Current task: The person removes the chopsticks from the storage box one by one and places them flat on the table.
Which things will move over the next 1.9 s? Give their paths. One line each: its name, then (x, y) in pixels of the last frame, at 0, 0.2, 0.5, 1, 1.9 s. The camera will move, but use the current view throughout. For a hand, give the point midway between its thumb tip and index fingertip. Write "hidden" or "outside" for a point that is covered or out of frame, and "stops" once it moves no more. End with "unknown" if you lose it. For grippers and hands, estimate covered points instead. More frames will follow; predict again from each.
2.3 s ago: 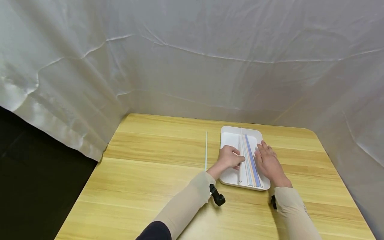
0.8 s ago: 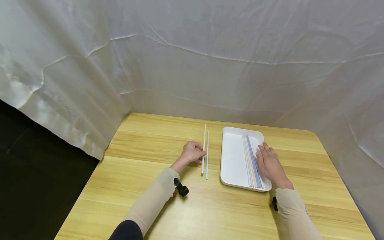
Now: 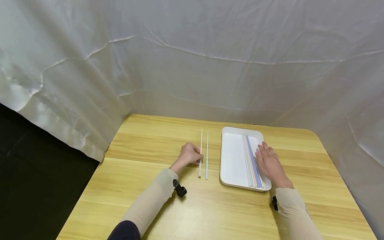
left hand: (203, 156) (202, 157) (202, 157) (203, 157) (227, 147)

